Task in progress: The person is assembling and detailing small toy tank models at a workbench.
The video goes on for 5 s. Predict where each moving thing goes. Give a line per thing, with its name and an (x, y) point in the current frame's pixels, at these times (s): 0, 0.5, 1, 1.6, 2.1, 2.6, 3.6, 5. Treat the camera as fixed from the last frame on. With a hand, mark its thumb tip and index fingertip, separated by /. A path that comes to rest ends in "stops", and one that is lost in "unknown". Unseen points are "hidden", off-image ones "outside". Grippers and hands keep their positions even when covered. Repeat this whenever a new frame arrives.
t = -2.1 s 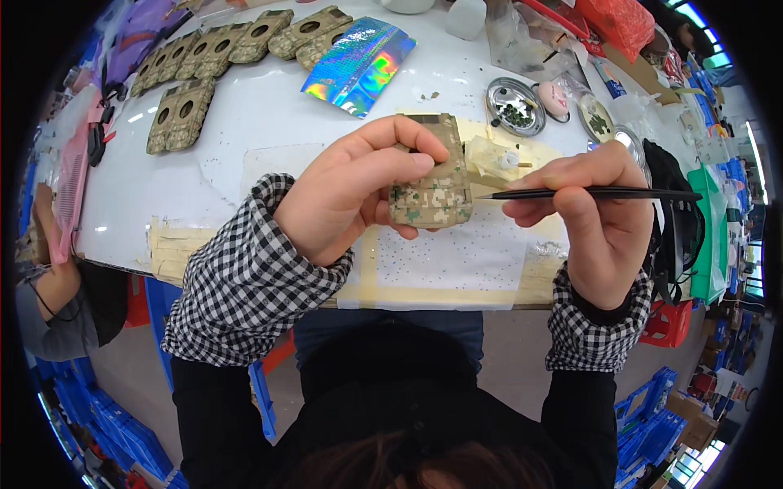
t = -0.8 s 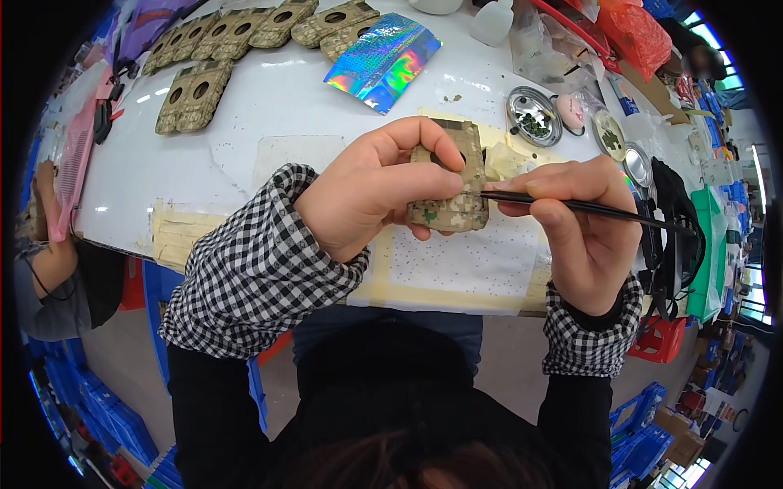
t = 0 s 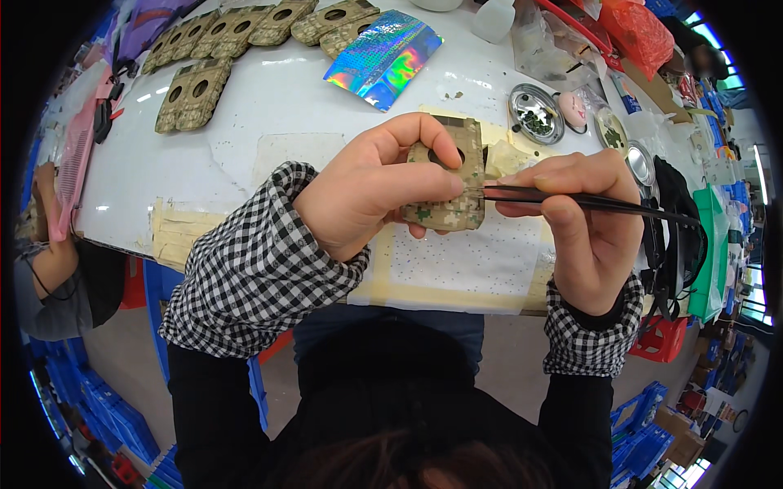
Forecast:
camouflage toy tank hull: (447, 175) (449, 176) (447, 177) (449, 176) (450, 175) (449, 174) (449, 173) (457, 193)
black tweezers: (586, 203) (586, 204) (584, 206) (579, 213) (574, 217) (578, 214) (591, 207) (580, 218)
thin wooden glue stick: hidden hidden hidden hidden hidden hidden (549, 173) (514, 200)
right hand: (546, 201)/(546, 179) (547, 204)/(547, 182) (547, 208)/(547, 185) (533, 214)/(544, 189) (519, 217)/(537, 194) (509, 217)/(527, 189) (560, 178)/(571, 162) (535, 193)/(536, 185)

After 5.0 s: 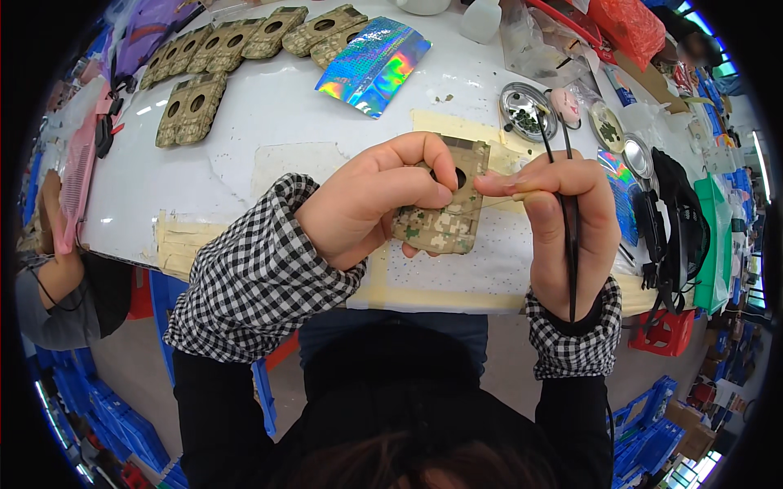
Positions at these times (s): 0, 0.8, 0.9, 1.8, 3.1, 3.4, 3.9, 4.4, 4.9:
camouflage toy tank hull: (445, 196) (437, 179) (434, 171) (429, 161) (430, 162) (428, 161) (437, 186) (440, 193) (440, 196)
black tweezers: (569, 214) (594, 203) (576, 200) (514, 221) (510, 220) (534, 220) (585, 181) (577, 180) (569, 174)
thin wooden glue stick: (502, 199) (547, 161) (536, 163) (532, 169) (532, 169) (532, 169) hidden hidden hidden
left hand: (447, 191)/(449, 185) (432, 171)/(434, 167) (429, 161)/(432, 159) (421, 147)/(423, 145) (425, 148)/(428, 144) (422, 151)/(428, 147) (434, 181)/(435, 174) (445, 191)/(441, 181) (443, 196)/(442, 184)
right hand: (522, 191)/(523, 183) (576, 159)/(579, 158) (553, 161)/(565, 154) (474, 230)/(475, 224) (469, 229)/(472, 228) (497, 222)/(498, 221) (549, 186)/(545, 180) (522, 192)/(525, 183) (521, 188)/(519, 184)

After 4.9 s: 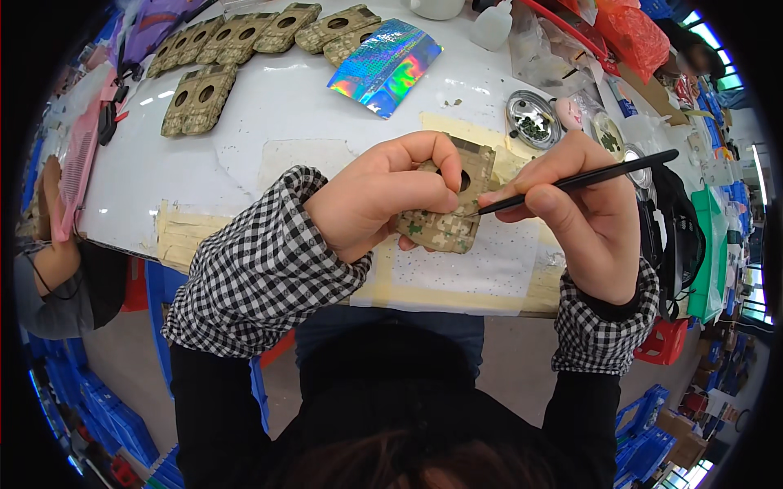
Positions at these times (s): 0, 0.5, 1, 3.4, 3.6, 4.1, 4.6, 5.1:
black tweezers: (575, 181) (571, 182) (573, 186) (572, 196) (573, 199) (573, 207) stops
right hand: (530, 191)/(527, 188) (528, 192)/(523, 192) (531, 196)/(523, 191) (530, 202)/(529, 193) (522, 208)/(521, 198) (518, 216)/(519, 202) (519, 217)/(520, 202) (524, 213)/(524, 199)

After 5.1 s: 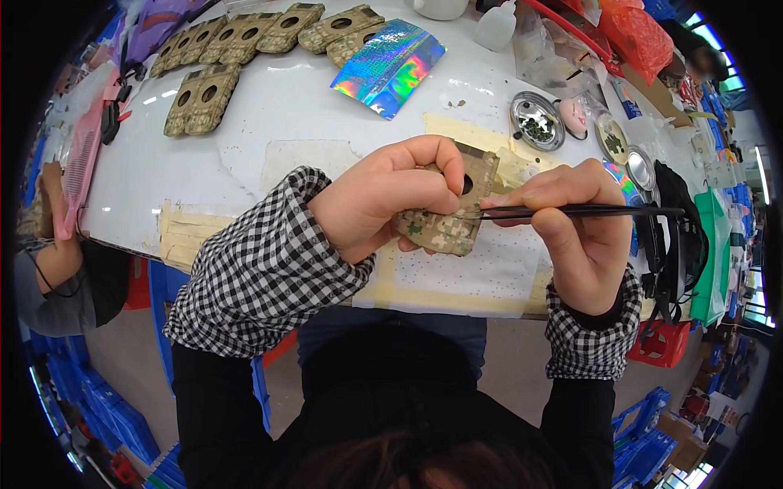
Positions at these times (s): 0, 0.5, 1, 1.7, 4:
camouflage toy tank hull: (451, 199) (450, 194) (448, 195) (448, 200) (448, 178)
black tweezers: (579, 210) (591, 195) (598, 194) hidden (583, 229)
left hand: (456, 198)/(454, 187) (458, 200)/(452, 181) (457, 202)/(450, 182) (457, 210)/(447, 186) (460, 197)/(454, 170)
right hand: (529, 216)/(529, 202) (590, 190)/(561, 171) (606, 192)/(569, 170) unknown

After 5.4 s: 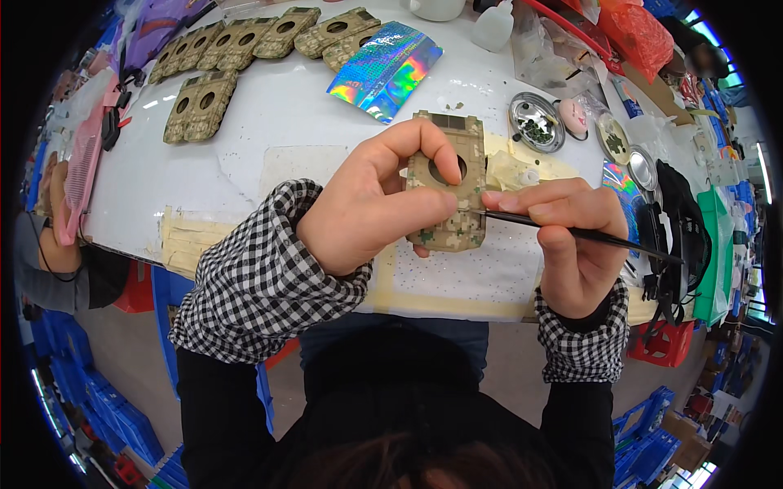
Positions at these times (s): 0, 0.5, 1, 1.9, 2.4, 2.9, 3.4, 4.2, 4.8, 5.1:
camouflage toy tank hull: hidden hidden (444, 178) (231, 173) (231, 167) stops
camouflage toy tank hull: (210, 105) (210, 105) (210, 105) (210, 105) (206, 98) (254, 44) (385, 67) (458, 86) (477, 130) (481, 135)
black tweezers: (579, 232) (578, 232) (610, 216) (644, 213) (639, 220) (635, 215) (639, 210) (653, 210) (586, 208) (588, 210)
right hand: (530, 233)/(535, 213) (530, 231)/(533, 211) (613, 229)/(592, 188) (646, 198)/(619, 179) (640, 185)/(619, 180) (632, 177)/(617, 173) (637, 171)/(618, 166) (640, 154)/(613, 143) (547, 188)/(556, 168) (554, 184)/(563, 170)

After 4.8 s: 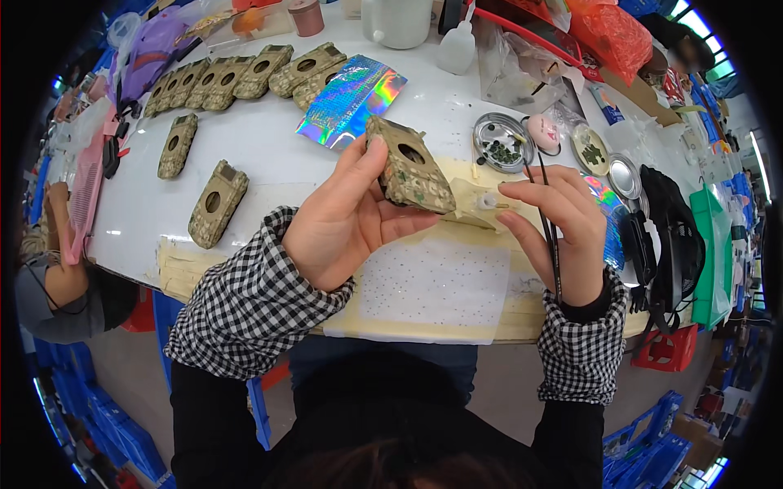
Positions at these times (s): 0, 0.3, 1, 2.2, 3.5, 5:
camouflage toy tank hull: (411, 165) (419, 168) (442, 207) (416, 175) (404, 165) (412, 176)
black tweezers: (551, 227) (552, 229) (562, 248) (552, 227) (469, 262) (559, 208)
thin wooden glue stick: (500, 205) (503, 201) (494, 228) (507, 198) (476, 204) hidden
left hand: (370, 136)/(421, 145) (386, 141)/(420, 137) (420, 184)/(438, 154) (384, 155)/(411, 133) (382, 153)/(403, 140) (388, 166)/(403, 127)
right hand: (510, 210)/(516, 189) (516, 205)/(522, 191) (503, 226)/(520, 218) (524, 191)/(536, 188) (425, 273)/(430, 267) (530, 200)/(517, 191)

